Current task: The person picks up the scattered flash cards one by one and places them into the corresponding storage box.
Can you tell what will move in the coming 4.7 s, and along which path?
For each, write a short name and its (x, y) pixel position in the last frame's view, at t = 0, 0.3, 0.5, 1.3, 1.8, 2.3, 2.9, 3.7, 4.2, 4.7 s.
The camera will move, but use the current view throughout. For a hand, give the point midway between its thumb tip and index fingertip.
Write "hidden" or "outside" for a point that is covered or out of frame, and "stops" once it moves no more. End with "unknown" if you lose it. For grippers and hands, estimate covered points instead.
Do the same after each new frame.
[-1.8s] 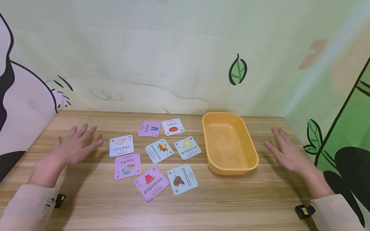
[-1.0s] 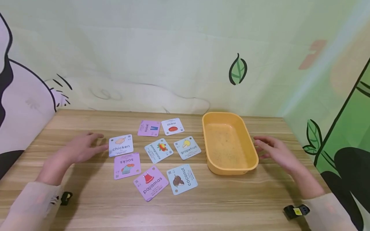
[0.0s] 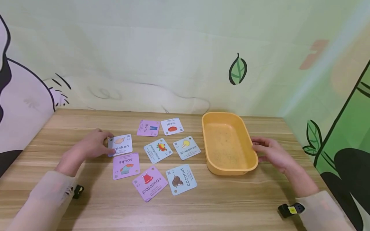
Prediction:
pale blue chicken flash card: (120, 146) (120, 146) (120, 145) (119, 145) (114, 141) (113, 139) (115, 137) (131, 134) (145, 137) (160, 139)
left hand: (118, 142) (118, 143) (118, 142) (119, 142) (114, 138) (111, 135) (113, 132) (128, 130) (139, 133) (153, 135)

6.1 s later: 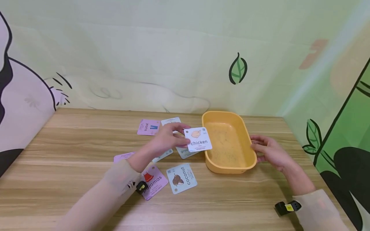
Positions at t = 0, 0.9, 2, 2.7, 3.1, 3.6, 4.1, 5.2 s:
pale blue chicken flash card: (198, 139) (210, 142) (220, 155) stops
left hand: (189, 134) (201, 135) (204, 138) (191, 139) (178, 144) (158, 149) (142, 155) (133, 157)

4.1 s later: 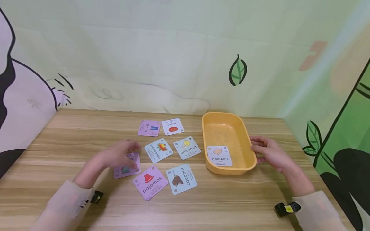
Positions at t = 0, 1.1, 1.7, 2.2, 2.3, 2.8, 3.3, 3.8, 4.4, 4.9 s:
purple socks flash card: (127, 166) (126, 162) (124, 162) (124, 158) (125, 157) (130, 151) (141, 145) (153, 143) (168, 142) (180, 143)
left hand: (142, 155) (133, 158) (125, 152) (122, 148) (122, 148) (126, 143) (135, 139) (145, 138) (159, 137) (171, 138)

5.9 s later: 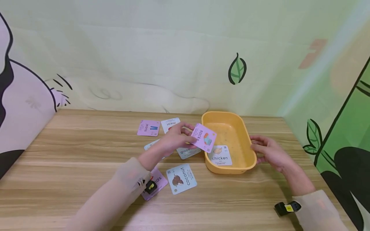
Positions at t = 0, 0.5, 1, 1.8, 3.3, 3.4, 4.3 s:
purple socks flash card: (204, 138) (210, 144) (212, 147) (223, 154) stops
left hand: (193, 134) (201, 135) (203, 137) (206, 140) (157, 126) (155, 125) (147, 124)

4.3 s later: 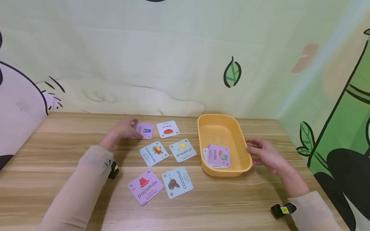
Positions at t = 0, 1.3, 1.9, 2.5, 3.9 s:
purple jeans flash card: (142, 131) (140, 132) (143, 131) (153, 129) (196, 139)
left hand: (142, 127) (138, 128) (138, 124) (146, 124) (186, 133)

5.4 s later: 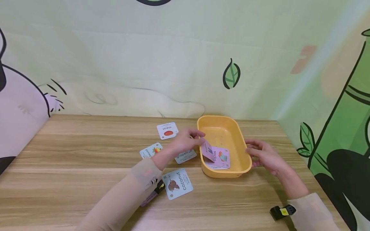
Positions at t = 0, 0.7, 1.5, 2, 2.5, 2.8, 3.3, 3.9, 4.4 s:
left hand: (201, 137) (198, 134) (176, 138) (162, 141) (156, 147) (155, 151) (153, 150) (151, 145) (149, 142)

